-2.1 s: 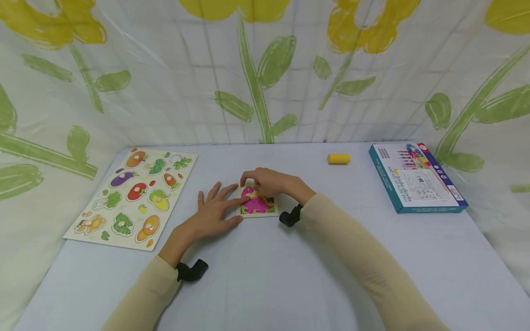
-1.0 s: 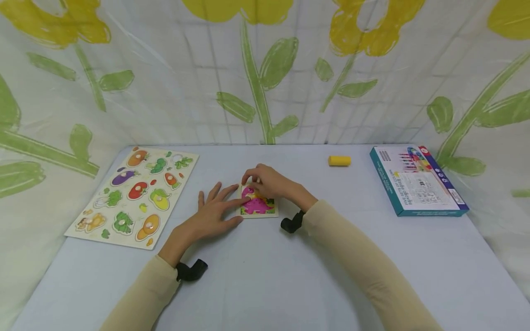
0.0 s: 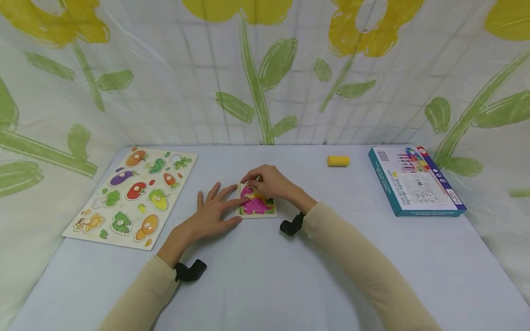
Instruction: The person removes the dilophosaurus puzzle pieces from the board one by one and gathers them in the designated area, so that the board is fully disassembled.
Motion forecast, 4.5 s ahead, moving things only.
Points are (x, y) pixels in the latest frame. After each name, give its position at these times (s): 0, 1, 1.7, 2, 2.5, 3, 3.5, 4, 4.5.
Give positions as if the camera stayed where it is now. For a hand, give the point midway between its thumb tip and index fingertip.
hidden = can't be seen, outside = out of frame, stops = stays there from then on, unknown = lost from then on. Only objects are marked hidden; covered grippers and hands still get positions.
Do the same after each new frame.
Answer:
pink dinosaur head puzzle piece: (247, 190) (271, 187) (286, 189) stops
right hand: (242, 184) (270, 180) (282, 184) (281, 184) (281, 184) (281, 188) (281, 189) (276, 180) (253, 191)

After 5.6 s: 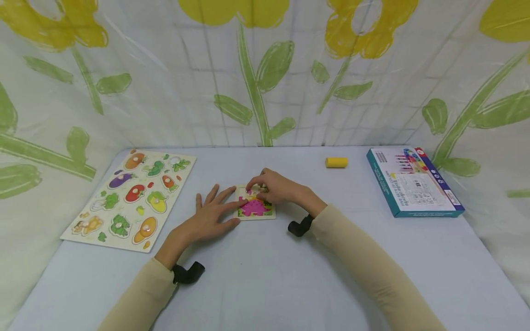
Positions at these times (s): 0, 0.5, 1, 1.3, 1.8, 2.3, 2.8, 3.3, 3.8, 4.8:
cream puzzle piece with pink snout tip: (253, 191) (253, 192) (253, 192) (258, 187) (280, 186) (295, 189) (297, 190) (296, 190) (295, 189) hidden
right hand: (248, 194) (250, 188) (250, 187) (256, 182) (280, 180) (294, 184) (295, 185) (294, 186) (294, 186) (261, 193)

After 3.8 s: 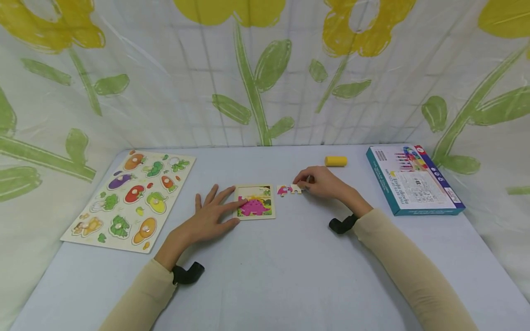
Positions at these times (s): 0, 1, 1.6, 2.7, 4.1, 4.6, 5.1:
green foliage corner puzzle piece: (266, 190) (266, 190) (267, 191) (264, 190) (277, 190) (300, 192) (310, 190)
right hand: (294, 185) (260, 193) (258, 196) (260, 186) (275, 184) (298, 185) (308, 185)

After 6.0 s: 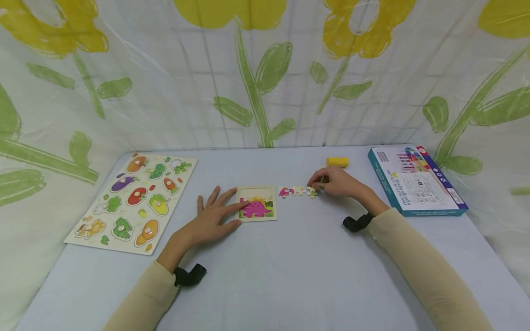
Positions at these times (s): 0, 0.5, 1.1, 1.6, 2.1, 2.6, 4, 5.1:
right hand: (308, 187) (304, 184) (276, 190) (255, 196) (251, 200) (251, 201) (249, 200) (246, 199)

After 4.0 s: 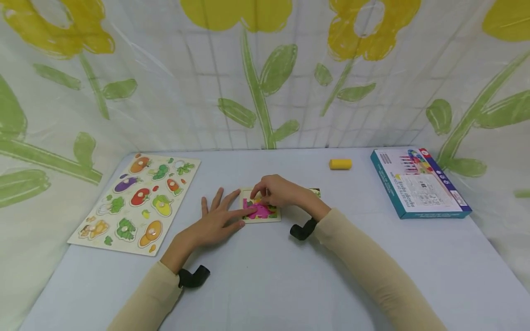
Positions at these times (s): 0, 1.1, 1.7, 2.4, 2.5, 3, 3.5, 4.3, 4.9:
magenta dinosaur chest puzzle piece: (249, 203) (249, 204) (263, 197) (287, 201) (288, 203) (289, 204) (289, 205) hidden hidden
right hand: (252, 201) (249, 200) (265, 193) (288, 199) (288, 200) (289, 202) (289, 202) (270, 199) (258, 200)

